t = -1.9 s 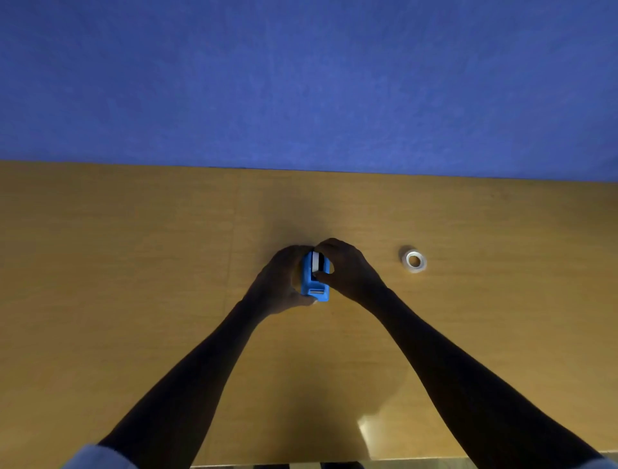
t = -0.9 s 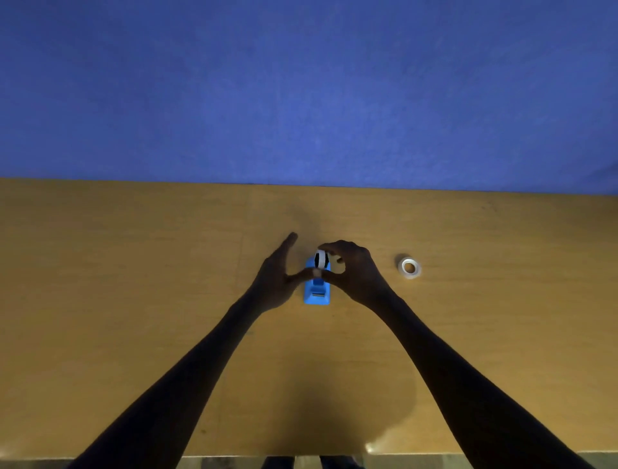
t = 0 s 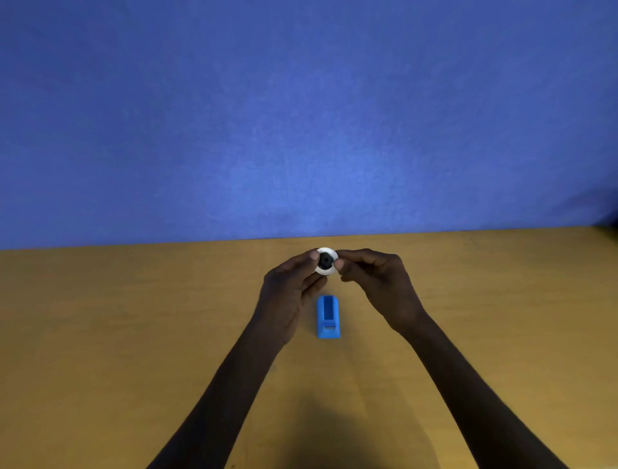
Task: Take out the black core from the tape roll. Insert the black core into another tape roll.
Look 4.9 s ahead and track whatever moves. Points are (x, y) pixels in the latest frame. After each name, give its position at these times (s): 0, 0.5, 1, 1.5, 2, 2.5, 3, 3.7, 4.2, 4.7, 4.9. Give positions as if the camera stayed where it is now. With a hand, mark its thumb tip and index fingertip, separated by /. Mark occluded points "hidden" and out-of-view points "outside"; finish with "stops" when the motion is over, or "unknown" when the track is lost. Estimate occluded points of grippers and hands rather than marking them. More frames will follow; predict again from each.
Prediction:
thin white tape roll: (326, 261) (325, 261) (327, 257) (335, 261) (327, 238) (332, 240) (352, 239) (378, 259) (379, 263) (377, 258) (377, 258)
black plastic core: (326, 261) (325, 258) (326, 255) (333, 260) (330, 243) (330, 235) (338, 241) (340, 255) (353, 258) (358, 260) (358, 261)
left hand: (315, 256)/(324, 251) (312, 254)/(320, 248) (314, 252)/(322, 248) (321, 259)/(332, 253) (320, 244)/(324, 234) (320, 242)/(321, 234) (337, 245)/(339, 242) (339, 257)/(342, 254) (352, 259)/(350, 257) (357, 259)/(358, 257) (356, 260)/(357, 258)
right hand: (341, 264)/(333, 252) (338, 255)/(330, 246) (339, 252)/(331, 247) (343, 258)/(335, 253) (327, 256)/(329, 229) (333, 241)/(333, 224) (344, 254)/(342, 230) (374, 271)/(378, 252) (375, 273)/(375, 266) (376, 270)/(378, 265) (374, 272)/(380, 260)

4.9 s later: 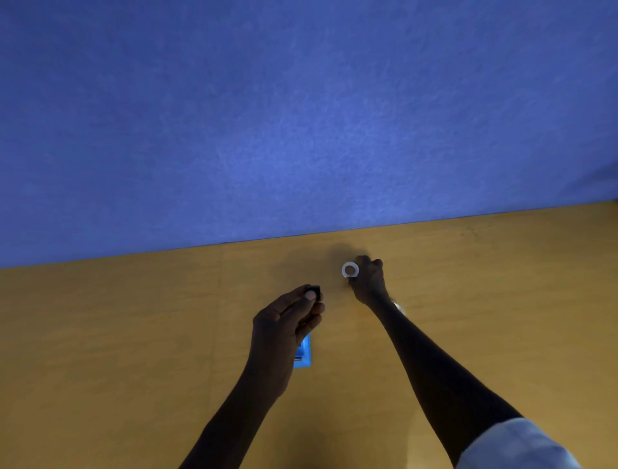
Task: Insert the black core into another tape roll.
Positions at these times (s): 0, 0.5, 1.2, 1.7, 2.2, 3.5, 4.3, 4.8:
black plastic core: (315, 293) (317, 305) (330, 321) (323, 308) (318, 302) (295, 293) (288, 287) (281, 273)
clear tape roll: (399, 308) (399, 308) (390, 313) (371, 301) (339, 300) (308, 277) (304, 267) (297, 267)
left hand: (309, 295)/(314, 287) (313, 308)/(319, 299) (326, 326)/(330, 317) (320, 314)/(327, 305) (311, 302)/(331, 293) (286, 301)/(305, 287) (283, 296)/(297, 275) (282, 288)/(275, 264)
right hand: (352, 279)/(360, 263) (383, 285)/(392, 270) (383, 321)/(392, 304) (364, 294)/(366, 289) (336, 279)/(336, 299) (313, 294)/(320, 266) (316, 280)/(320, 248) (299, 286)/(298, 256)

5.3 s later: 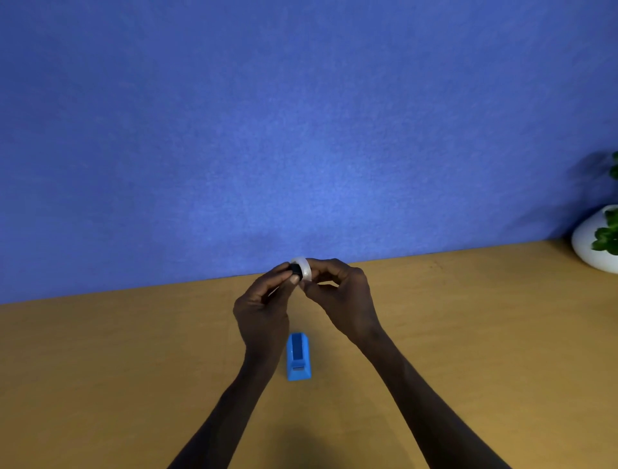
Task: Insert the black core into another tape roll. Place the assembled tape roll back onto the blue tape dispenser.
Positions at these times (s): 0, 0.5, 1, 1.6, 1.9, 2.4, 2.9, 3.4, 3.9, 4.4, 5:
black plastic core: (295, 270) (291, 263) (294, 264) (291, 272) (290, 276) (292, 288) (289, 308) (291, 323) (294, 342) stops
clear tape roll: (302, 270) (298, 267) (299, 264) (291, 271) (291, 276) (292, 288) (294, 309) (295, 324) (297, 341) stops
left hand: (292, 282)/(289, 267) (284, 275)/(282, 258) (293, 273)/(286, 257) (287, 280)/(284, 262) (289, 284)/(286, 266) (285, 290)/(293, 280) (287, 310)/(301, 312) (274, 341)/(277, 336) (303, 389)/(279, 330) (299, 377)/(274, 320) (300, 377)/(272, 321)
right hand: (304, 283)/(302, 265) (305, 274)/(300, 253) (298, 268)/(298, 254) (297, 273)/(295, 265) (299, 274)/(296, 265) (297, 283)/(296, 279) (288, 326)/(285, 288) (292, 337)/(292, 308) (296, 352)/(294, 326) (296, 353)/(286, 333) (295, 353)/(290, 330)

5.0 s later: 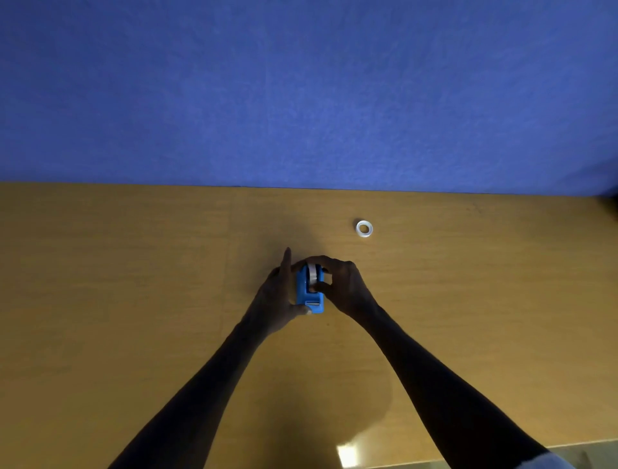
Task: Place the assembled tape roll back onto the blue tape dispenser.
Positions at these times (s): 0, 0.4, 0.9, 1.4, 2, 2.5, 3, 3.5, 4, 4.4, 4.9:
left hand: (312, 312)/(284, 248) (313, 313)/(283, 249) (311, 313)/(293, 249) (310, 314)/(307, 263) (310, 314)/(311, 266) (309, 313)/(311, 263) (311, 312)/(304, 261) (310, 313)/(303, 261) (307, 312)/(303, 262) (307, 312)/(302, 256) (306, 313)/(299, 253)
right hand: (310, 286)/(307, 261) (308, 287)/(305, 262) (308, 289)/(306, 264) (312, 286)/(310, 270) (312, 290)/(313, 282) (314, 302)/(314, 288) (314, 306)/(316, 301) (312, 316)/(311, 305) (311, 319)/(310, 307) (310, 318)/(310, 298) (324, 325)/(327, 296)

